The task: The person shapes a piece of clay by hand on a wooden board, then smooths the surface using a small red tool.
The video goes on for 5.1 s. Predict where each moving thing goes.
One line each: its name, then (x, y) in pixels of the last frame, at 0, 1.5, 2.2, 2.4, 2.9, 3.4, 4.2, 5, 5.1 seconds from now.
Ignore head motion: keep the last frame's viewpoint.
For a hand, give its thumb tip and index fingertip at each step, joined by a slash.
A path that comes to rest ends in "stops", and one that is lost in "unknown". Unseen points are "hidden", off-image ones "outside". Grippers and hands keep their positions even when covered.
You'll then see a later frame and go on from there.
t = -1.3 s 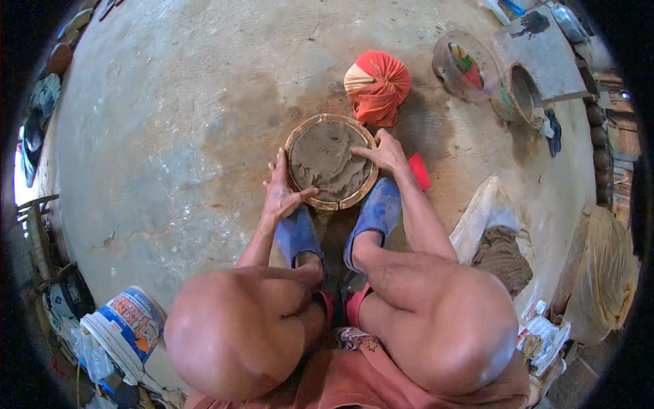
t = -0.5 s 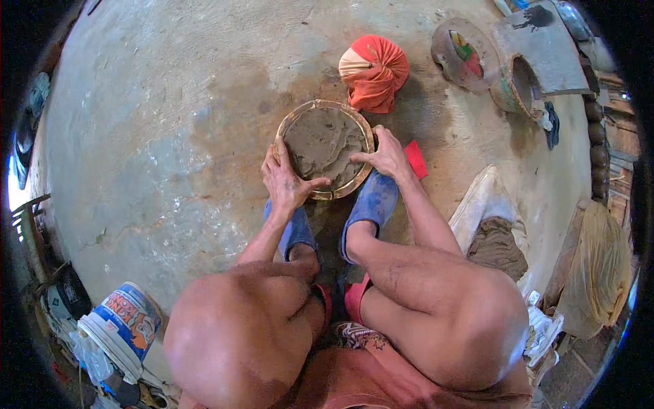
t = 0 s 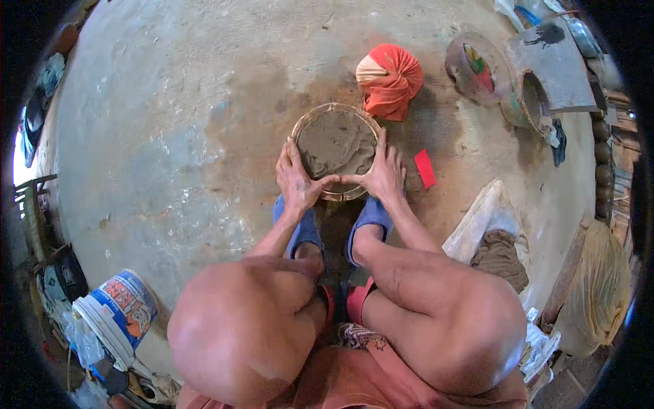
small red plastic scraper: (425, 169) (425, 169) (425, 169) (425, 169) (444, 150) (474, 77) (381, 69) (326, 117) (322, 119)
left hand: (335, 181)/(287, 140) (314, 191)/(280, 147) (318, 94)/(332, 100) (311, 93)/(324, 101) (308, 101)/(318, 108) (308, 104)/(317, 110) (332, 201)/(284, 152) (335, 205)/(289, 159) (336, 205)/(291, 159)
right hand: (344, 183)/(386, 131) (288, 144)/(298, 103) (343, 109)/(355, 81) (363, 115)/(379, 93) (446, 158)/(449, 152) (473, 77)/(477, 80) (406, 82)/(395, 71) (334, 121)/(331, 116) (331, 125)/(326, 120)

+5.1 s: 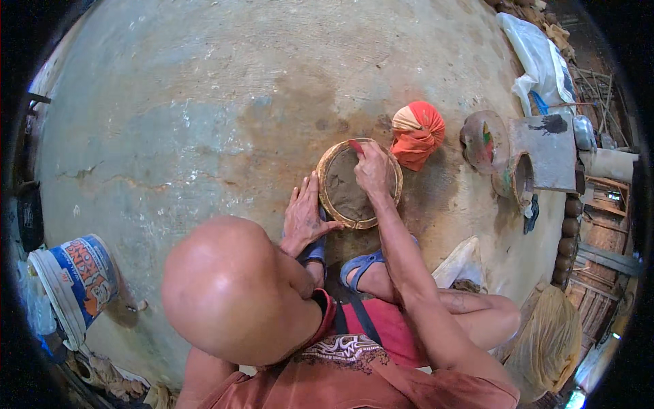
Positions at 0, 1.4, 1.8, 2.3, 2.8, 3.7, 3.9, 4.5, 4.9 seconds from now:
small red plastic scraper: (357, 147) (372, 194) (351, 159) (363, 161) (378, 189) (358, 198) (327, 200) (370, 176) (381, 161)
small lump of excess clay: hidden hidden (313, 191) (328, 223) (331, 225) (325, 222) (322, 218) (312, 207) (318, 214)
left hand: (343, 228)/(313, 173) (337, 220)/(308, 168) (309, 180)/(309, 167) (341, 227)/(339, 227) (342, 229)/(339, 228) (333, 208)/(327, 217) (329, 207)/(323, 213) (317, 194)/(315, 201) (315, 199)/(312, 208)
right hand: (360, 154)/(356, 148) (384, 198)/(370, 193) (358, 169)/(349, 155) (380, 164)/(367, 155) (389, 201)/(383, 190) (357, 217)/(359, 207) (334, 210)/(334, 202) (368, 193)/(370, 187) (368, 168)/(369, 164)

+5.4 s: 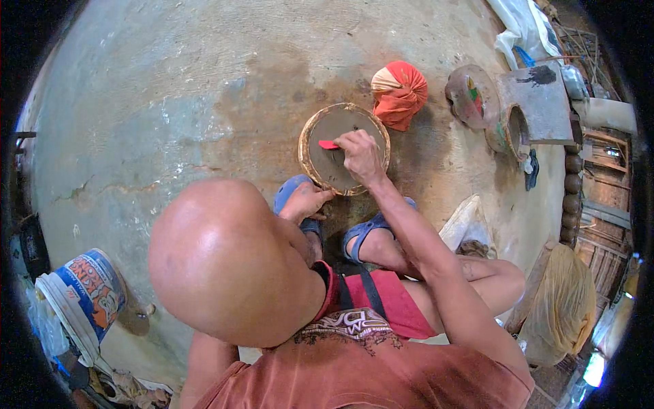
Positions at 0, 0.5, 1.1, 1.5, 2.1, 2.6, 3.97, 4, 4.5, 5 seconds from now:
small red plastic scraper: (329, 144) (337, 188) (357, 117) (335, 176) (370, 176) (401, 176) (401, 176) (401, 176) (401, 176) (401, 169)
small lump of excess clay: hidden hidden (322, 201) (323, 191) (326, 184) (334, 189) (327, 192) (327, 189) stops
left hand: (332, 194)/(331, 201) (330, 197)/(328, 201) (327, 184)/(328, 190) (328, 189)/(327, 194) (331, 169)/(336, 176) (334, 176)/(338, 188) (335, 181)/(335, 192) (334, 181)/(335, 192) (331, 179)/(332, 189) (330, 177)/(335, 180)
right hand: (347, 149)/(338, 143) (343, 195)/(335, 187) (368, 129)/(362, 122) (347, 186)/(340, 180) (394, 166)/(407, 151) (338, 190)/(338, 178) (357, 134)/(380, 122) (355, 132)/(377, 120) (365, 117)/(386, 115) (398, 178)/(399, 168)

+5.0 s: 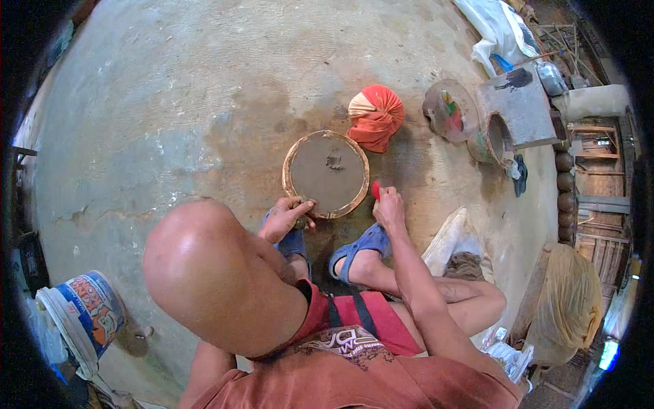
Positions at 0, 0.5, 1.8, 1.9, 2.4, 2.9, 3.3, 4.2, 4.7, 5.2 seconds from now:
small red plastic scraper: (376, 190) (322, 133) (316, 144) (314, 137) (339, 195) (341, 140) (281, 179) (317, 190) (304, 150) (326, 156)
small lump of excess clay: (302, 213) (313, 218) (301, 217) (305, 216) (309, 222) (281, 208) (277, 209) (272, 212) (276, 210) (270, 211)
left hand: (309, 204)/(314, 206) (318, 223)/(319, 222) (309, 215)/(314, 213) (313, 219)/(316, 217) (314, 223)/(318, 221) (283, 202)/(286, 197) (273, 199)/(279, 195) stops
right hand: (378, 199)/(378, 189) (337, 138)/(330, 132) (334, 159)/(326, 150) (332, 142)/(324, 134) (351, 206)/(344, 199) (347, 151)/(346, 144) (307, 181)/(296, 173) (335, 192)/(326, 186) (327, 149)/(315, 143) (347, 161)/(337, 152)

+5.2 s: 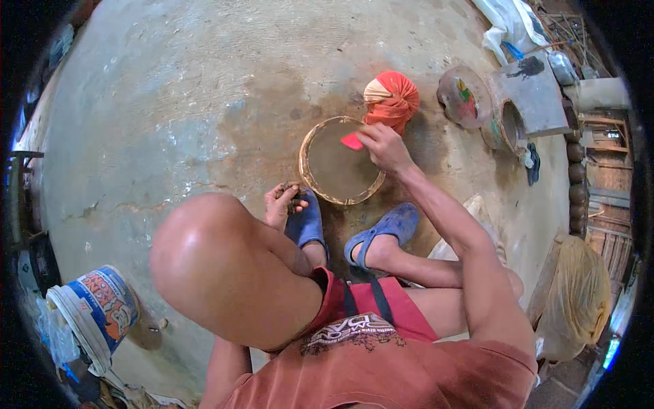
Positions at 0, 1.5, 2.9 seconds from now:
small red plastic scraper: (353, 141) (348, 133) (332, 197)
right hand: (369, 148)/(359, 139) (362, 137)/(354, 132) (348, 200)/(340, 195)

